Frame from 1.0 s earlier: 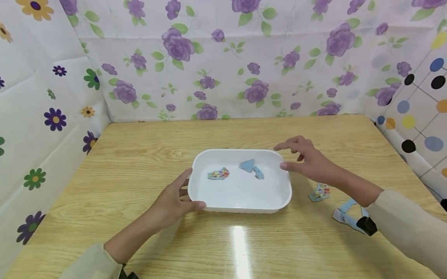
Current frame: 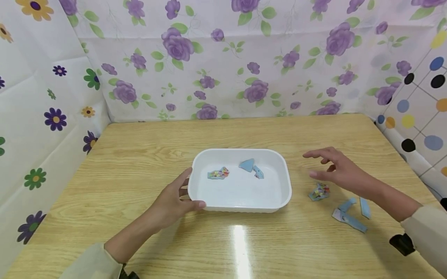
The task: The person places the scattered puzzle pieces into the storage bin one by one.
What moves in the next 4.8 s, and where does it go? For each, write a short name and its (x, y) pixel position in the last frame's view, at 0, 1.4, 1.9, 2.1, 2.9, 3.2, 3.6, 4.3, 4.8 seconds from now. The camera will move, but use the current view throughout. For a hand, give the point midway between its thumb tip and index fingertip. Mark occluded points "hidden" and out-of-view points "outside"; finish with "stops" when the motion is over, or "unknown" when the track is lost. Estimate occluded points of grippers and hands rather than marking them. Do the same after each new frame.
light blue straight puzzle piece: (365, 208) (365, 208) (365, 208) (365, 208) (364, 206) (365, 206) (367, 202) (356, 189) (343, 177)
right hand: (302, 162) (358, 187) (359, 199) (357, 201) (355, 205) (356, 205) (358, 201) (347, 186) (336, 176)

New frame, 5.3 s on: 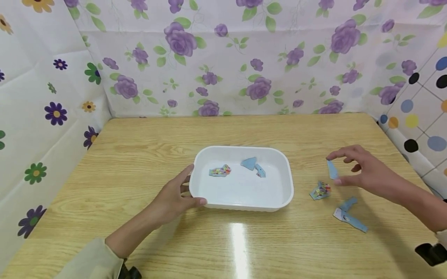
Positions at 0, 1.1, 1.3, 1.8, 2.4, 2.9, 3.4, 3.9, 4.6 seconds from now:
light blue straight puzzle piece: (332, 170) (301, 161) (294, 162) (277, 164) (276, 171) (274, 181) stops
right hand: (325, 168) (295, 161) (287, 162) (271, 164) (271, 165) (272, 161) (280, 160) (296, 160) (312, 170)

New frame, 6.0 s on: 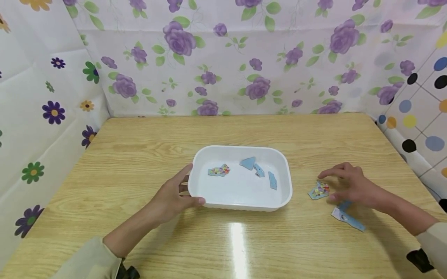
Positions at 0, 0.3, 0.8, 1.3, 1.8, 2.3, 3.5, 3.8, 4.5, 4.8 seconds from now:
colorful patterned puzzle piece: (319, 191) (319, 191) (319, 191) (318, 193) (317, 194) (320, 180) (311, 159) (304, 156) (276, 154) (263, 157)
right hand: (318, 187) (317, 188) (317, 189) (316, 189) (315, 189) (318, 178) (311, 156) (305, 154) (277, 150) (264, 153)

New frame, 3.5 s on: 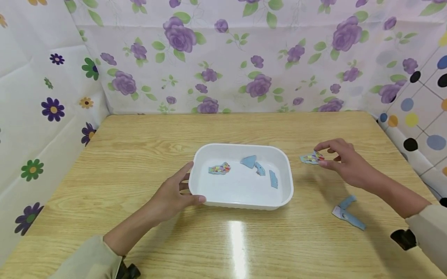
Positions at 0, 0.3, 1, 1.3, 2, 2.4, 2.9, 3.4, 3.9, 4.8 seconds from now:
colorful patterned puzzle piece: (312, 158) (305, 155) (277, 152) (264, 156) (240, 163) (224, 172) (216, 185) stops
right hand: (312, 155) (306, 152) (279, 149) (265, 152) (241, 159) (225, 167) (215, 175) (220, 173) (227, 166) (264, 155)

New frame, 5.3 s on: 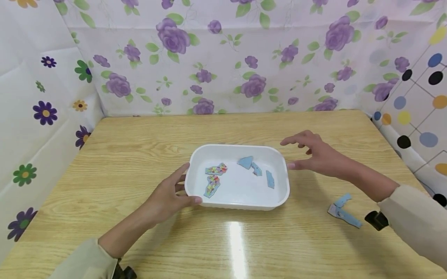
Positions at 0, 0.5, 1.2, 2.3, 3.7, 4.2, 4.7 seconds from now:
curved blue puzzle piece with gray back: (343, 201) (343, 201) (343, 201) (343, 201) (342, 201) (341, 198) (342, 182)
right hand: (280, 154) (303, 158) (318, 169) (326, 177) (338, 199) (338, 197) (339, 181)

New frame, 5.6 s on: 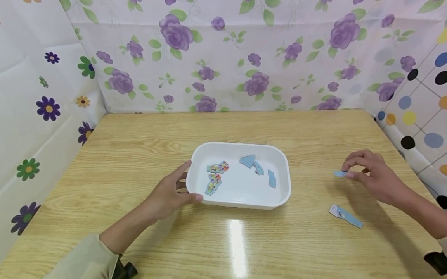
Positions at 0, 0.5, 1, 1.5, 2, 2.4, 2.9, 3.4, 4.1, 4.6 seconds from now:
curved blue puzzle piece with gray back: (342, 174) (330, 165) (315, 155) (295, 152) (265, 158) (250, 162) (238, 192) stops
right hand: (338, 173) (328, 164) (313, 153) (293, 150) (267, 156) (252, 160) (233, 178) (238, 174) (254, 167) (269, 167)

